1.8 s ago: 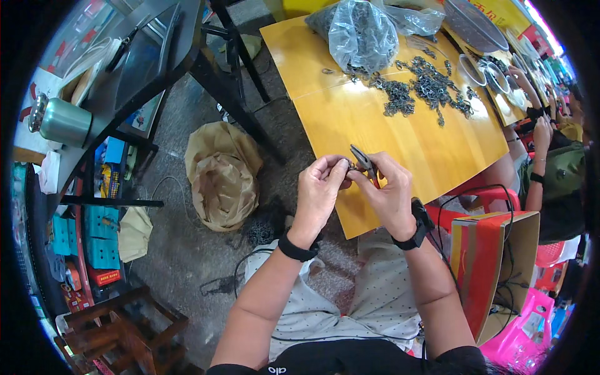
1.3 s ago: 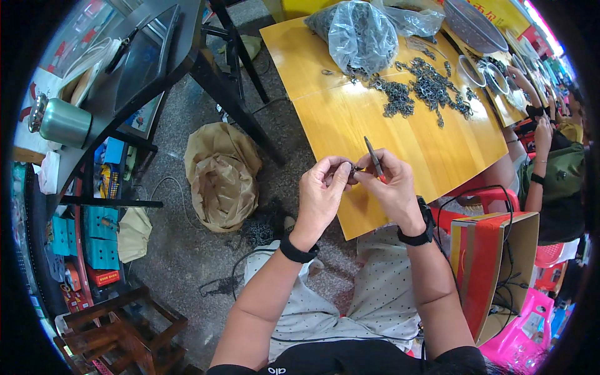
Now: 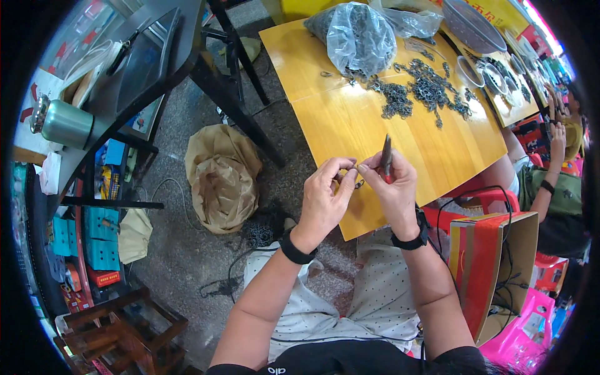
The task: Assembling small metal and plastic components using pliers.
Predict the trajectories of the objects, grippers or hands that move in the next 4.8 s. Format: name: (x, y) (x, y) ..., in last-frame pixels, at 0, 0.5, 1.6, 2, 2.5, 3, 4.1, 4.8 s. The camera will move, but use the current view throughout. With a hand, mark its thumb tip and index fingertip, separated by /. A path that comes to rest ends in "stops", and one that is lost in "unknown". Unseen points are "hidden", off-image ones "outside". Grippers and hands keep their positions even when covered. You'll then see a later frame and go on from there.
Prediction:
red-handled pliers: (386, 157) (378, 162) (360, 172) (359, 171) (359, 172) (359, 173) (360, 175) (384, 155)
short dark metal chain: (355, 180) (354, 176) (337, 166) (340, 166) (340, 168) (340, 170) (340, 174) (351, 174)
left hand: (353, 171)/(350, 167) (351, 171)/(348, 169) (339, 165)/(335, 164) (338, 163)/(334, 163) (336, 164)/(337, 165) (335, 164)/(336, 168) (336, 167)/(339, 176) (345, 172)/(346, 176)
right hand: (361, 167)/(369, 167) (360, 168)/(365, 166) (354, 182)/(362, 172) (354, 179)/(362, 173) (353, 180)/(361, 176) (353, 180)/(361, 178) (354, 183)/(361, 179) (360, 172)/(363, 160)

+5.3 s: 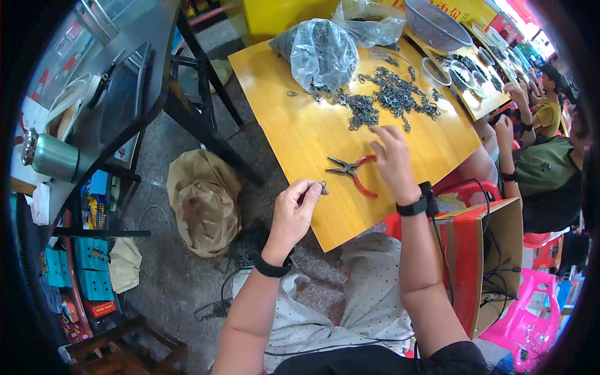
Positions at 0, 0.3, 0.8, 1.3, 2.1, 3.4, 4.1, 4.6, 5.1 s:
short dark metal chain: (322, 187) (318, 185) (316, 185) (320, 184) (321, 185) (317, 182) (309, 183) (313, 184) (315, 180)
small dark metal link: hidden hidden (355, 138) (323, 173) (322, 177) stops
left hand: (319, 186)/(321, 190) (313, 184)/(317, 189) (310, 183)/(313, 188) (314, 183)/(318, 187) (315, 181)/(316, 185) (314, 182)/(319, 182) (315, 185)/(311, 180) stops
right hand: (373, 145)/(371, 132) (373, 135)/(374, 126) (358, 141)/(358, 134) (327, 172)/(324, 168) (328, 177)/(323, 174) (330, 185)/(322, 175) (323, 180)/(319, 174) (324, 182)/(323, 178) (329, 176)/(328, 169)

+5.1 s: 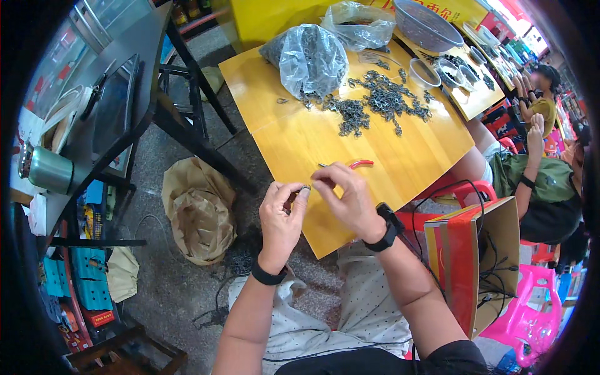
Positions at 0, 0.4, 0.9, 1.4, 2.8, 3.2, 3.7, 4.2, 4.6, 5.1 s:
short dark metal chain: (306, 187) (302, 186) (291, 180) (296, 179) (302, 186) (298, 187) (292, 192) (294, 190) (295, 185) (295, 184)
dark metal clasp: hidden hidden hidden (335, 95) (310, 181) (303, 183) (301, 185) (298, 187) (308, 181) (306, 184)
left hand: (305, 191)/(302, 187) (301, 189)/(301, 187) (292, 184)/(291, 181) (296, 182)/(295, 179) (305, 190)/(302, 184) (300, 189)/(298, 183) (297, 190)/(293, 184) (296, 190)/(294, 185) (295, 187)/(292, 184) (295, 185)/(292, 181)
right hand: (319, 183)/(318, 176) (358, 153)/(355, 141) (335, 109)/(331, 108) (341, 95)/(340, 92) (314, 178)/(311, 169) (310, 183)/(306, 179) (304, 190)/(301, 182) (306, 186)/(306, 183) (314, 179)/(314, 175) (313, 182)/(311, 180)

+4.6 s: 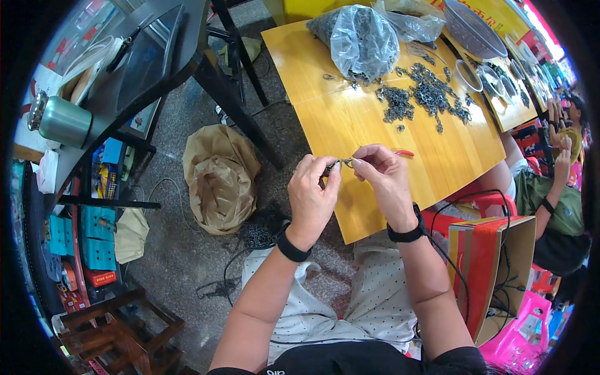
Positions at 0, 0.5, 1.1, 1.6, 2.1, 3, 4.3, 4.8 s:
red-handled pliers: (397, 154) (397, 154) (397, 154) (397, 154) (397, 154) (389, 149) (359, 172) (361, 174)
short dark metal chain: (334, 164) (335, 163) (339, 165) (342, 165) (347, 170) (333, 160) (341, 166) (339, 165)
left hand: (334, 166)/(331, 163) (335, 164)/(332, 159) (338, 168)/(337, 161) (339, 168)/(338, 158) (344, 168)/(347, 172) (330, 161)/(337, 165) (340, 165)/(349, 167) (341, 167)/(346, 174)
right hand: (355, 161)/(355, 157) (352, 164)/(350, 161) (351, 164)/(351, 158) (352, 163)/(354, 159) (353, 166)/(355, 161) (389, 160)/(388, 142) (365, 190)/(366, 167) (363, 186)/(369, 171)

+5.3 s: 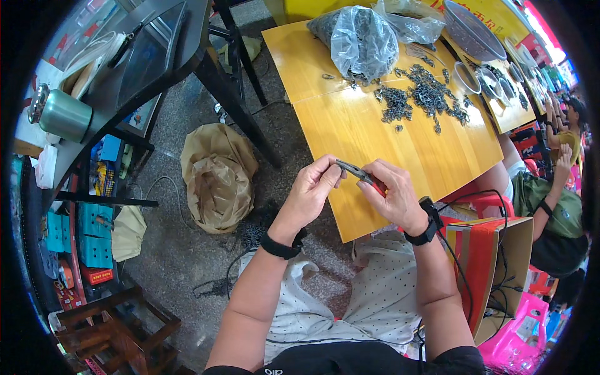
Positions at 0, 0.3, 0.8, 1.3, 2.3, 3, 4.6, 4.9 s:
red-handled pliers: (362, 174) (362, 175) (361, 175) (361, 175) (363, 176) (361, 175) (379, 152) (379, 152)
short dark metal chain: (337, 163) (334, 164) (335, 165) (335, 170) (340, 186) (339, 184) hidden (333, 174)
left hand: (340, 166)/(345, 174) (337, 167)/(345, 173) (336, 167)/(345, 172) (332, 167)/(340, 173) (336, 173)/(346, 178) (334, 170)/(341, 181) (322, 169)/(330, 159) (328, 173)/(332, 165)
right hand: (362, 185)/(366, 176) (358, 184)/(366, 176) (359, 185)/(366, 179) (358, 187)/(363, 176) (364, 187)/(368, 172) (362, 185)/(367, 173) (411, 137)/(416, 122) (343, 173)/(334, 150)

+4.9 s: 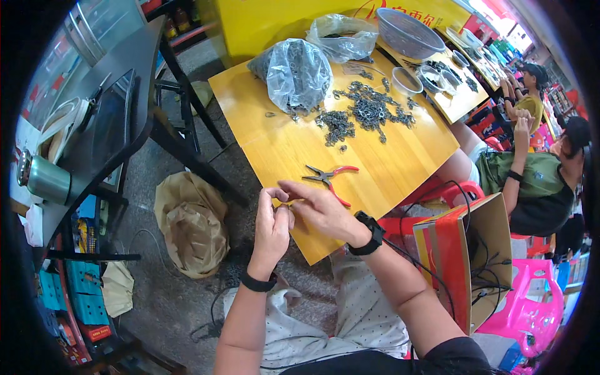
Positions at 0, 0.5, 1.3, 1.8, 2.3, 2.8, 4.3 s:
right hand: (295, 202)/(284, 183) (294, 199)/(290, 192) (297, 194)/(294, 189) (300, 198)/(300, 195) (304, 191)/(302, 187) (297, 203)/(293, 199) (306, 199)/(302, 199)

